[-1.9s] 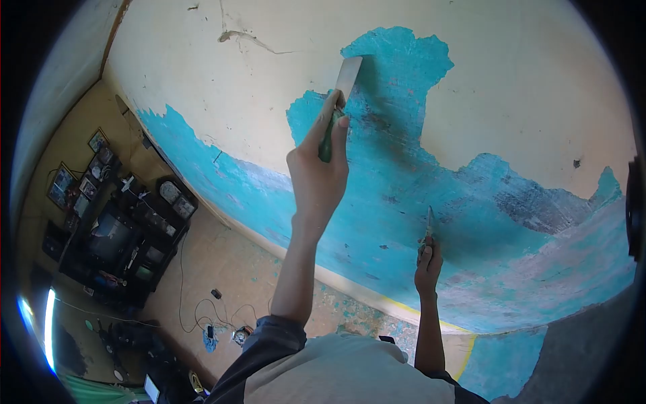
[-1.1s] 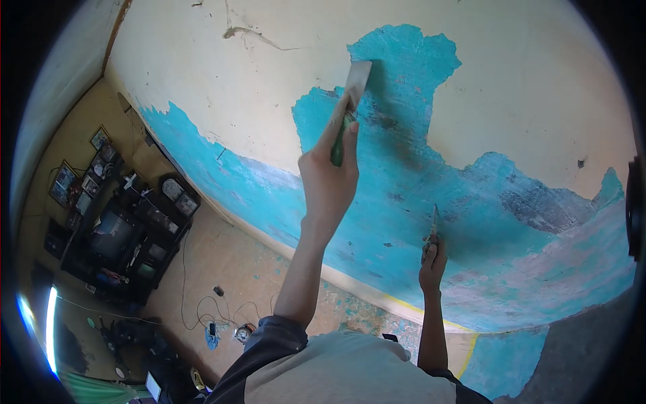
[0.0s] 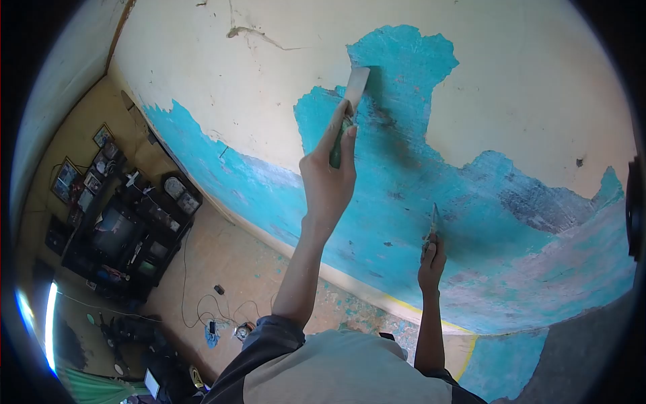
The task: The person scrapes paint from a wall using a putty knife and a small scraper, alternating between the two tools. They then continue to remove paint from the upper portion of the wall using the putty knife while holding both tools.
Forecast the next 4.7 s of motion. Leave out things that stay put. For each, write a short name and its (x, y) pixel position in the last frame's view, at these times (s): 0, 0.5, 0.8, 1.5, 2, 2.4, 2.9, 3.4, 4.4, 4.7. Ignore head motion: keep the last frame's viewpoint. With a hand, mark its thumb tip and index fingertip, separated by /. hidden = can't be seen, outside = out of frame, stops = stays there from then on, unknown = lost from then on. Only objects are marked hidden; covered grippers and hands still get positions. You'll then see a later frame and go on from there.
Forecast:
green-handled putty knife: (349, 114) (355, 133) (346, 107) (344, 107) (352, 123) (346, 113) (342, 101) (351, 117) (347, 111) (348, 108)
left hand: (351, 130)/(344, 106) (356, 145)/(350, 119) (349, 119)/(341, 94) (346, 121)/(340, 98) (353, 133)/(346, 109) (348, 127)/(340, 104) (348, 118)/(341, 97) (353, 127)/(344, 102) (352, 119)/(342, 95) (353, 120)/(343, 97)

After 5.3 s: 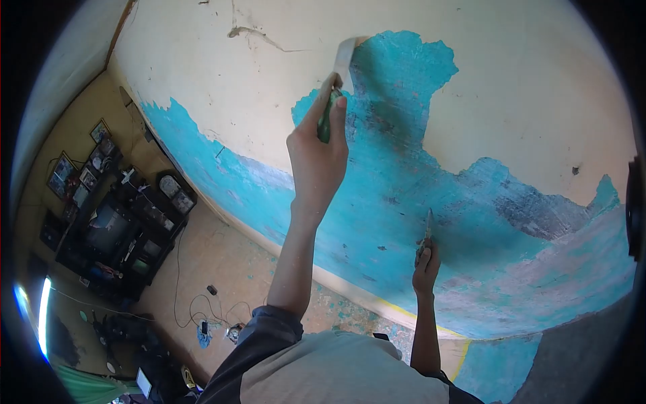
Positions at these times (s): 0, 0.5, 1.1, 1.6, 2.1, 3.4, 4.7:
green-handled putty knife: (335, 89) (348, 114) (345, 109) (342, 102) (339, 83) (340, 91) (354, 141)
left hand: (339, 107)/(331, 90) (349, 122)/(340, 96) (350, 120)/(341, 97) (346, 114)/(338, 90) (345, 99)/(338, 81) (347, 104)/(340, 79) (356, 153)/(348, 125)

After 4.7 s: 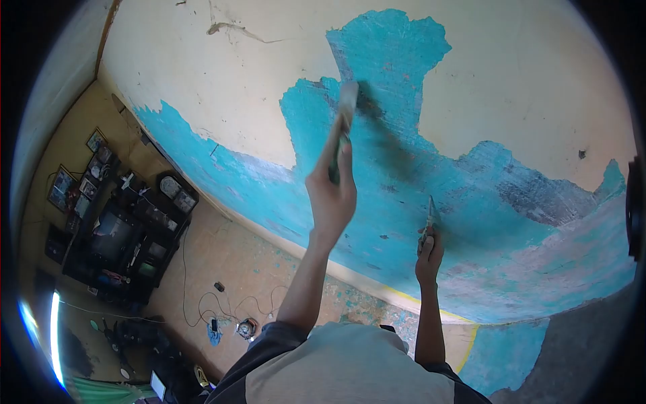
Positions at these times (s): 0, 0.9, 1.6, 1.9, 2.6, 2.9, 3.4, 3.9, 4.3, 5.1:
green-handled putty knife: (343, 130) (343, 137) (339, 133) (341, 137) (331, 117) (332, 116) (334, 119) (334, 120) (331, 115) (332, 110)
left hand: (346, 143)/(337, 114) (341, 143)/(334, 118) (338, 137)/(332, 113) (337, 132)/(332, 108) (333, 131)/(328, 108) (334, 132)/(328, 113) (337, 134)/(329, 113) (338, 133)/(331, 110) (337, 134)/(330, 111) (335, 122)/(327, 99)

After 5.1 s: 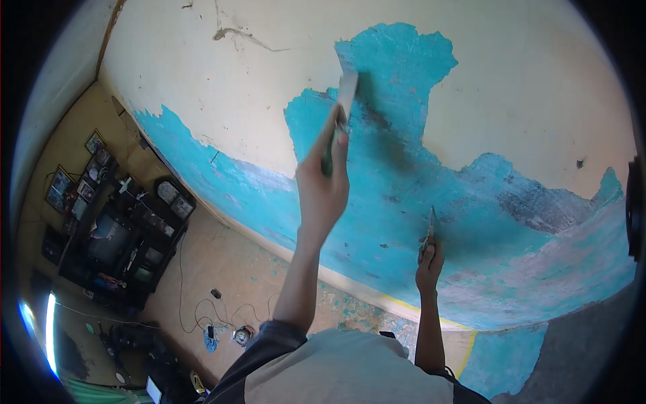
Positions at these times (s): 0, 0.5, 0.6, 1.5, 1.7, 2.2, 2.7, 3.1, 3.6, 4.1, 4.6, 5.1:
green-handled putty knife: (339, 121) (342, 127) (331, 108) (344, 135) (343, 120) (344, 129) (338, 114) (333, 103) (332, 107) (347, 126) (340, 112) (332, 107)
left hand: (343, 134)/(335, 110) (346, 140)/(338, 117) (335, 119)/(328, 98) (347, 145)/(338, 119) (348, 134)/(339, 107) (347, 142)/(340, 116) (343, 127)/(334, 100) (337, 114)/(328, 91) (335, 120)/(330, 98) (350, 137)/(341, 111) (347, 123)/(337, 98) (336, 120)/(326, 100)

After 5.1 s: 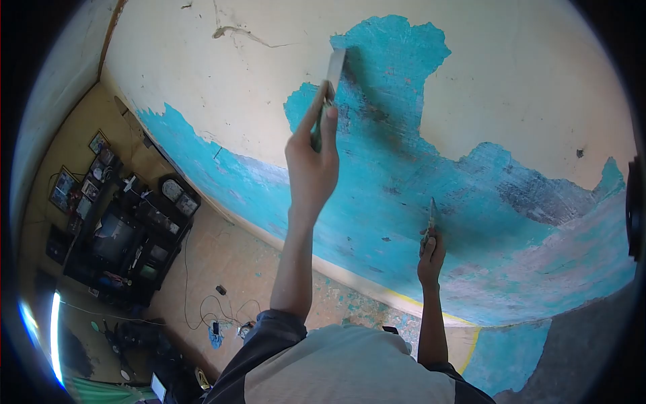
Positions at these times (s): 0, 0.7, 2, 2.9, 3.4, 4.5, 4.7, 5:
green-handled putty knife: (328, 99) (333, 115) (337, 131) (326, 101) (334, 113) (333, 109) (322, 85) (325, 97)
left hand: (332, 111)/(323, 93) (336, 128)/(329, 108) (339, 137)/(334, 113) (332, 114)/(324, 94) (338, 122)/(330, 101) (338, 119)/(330, 98) (327, 96)/(319, 77) (329, 106)/(323, 88)

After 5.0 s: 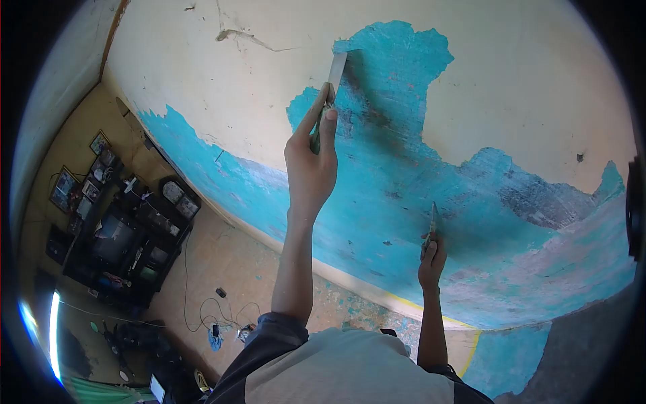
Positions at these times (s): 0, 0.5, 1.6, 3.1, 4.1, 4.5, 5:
green-handled putty knife: (328, 102) (335, 113) (336, 109) (346, 99) (346, 75) (346, 142) (325, 102)
left hand: (332, 111)/(327, 93) (341, 124)/(333, 103) (342, 117)/(332, 94) (351, 113)/(340, 74) (354, 84)/(343, 51) (349, 153)/(343, 118) (331, 116)/(320, 83)

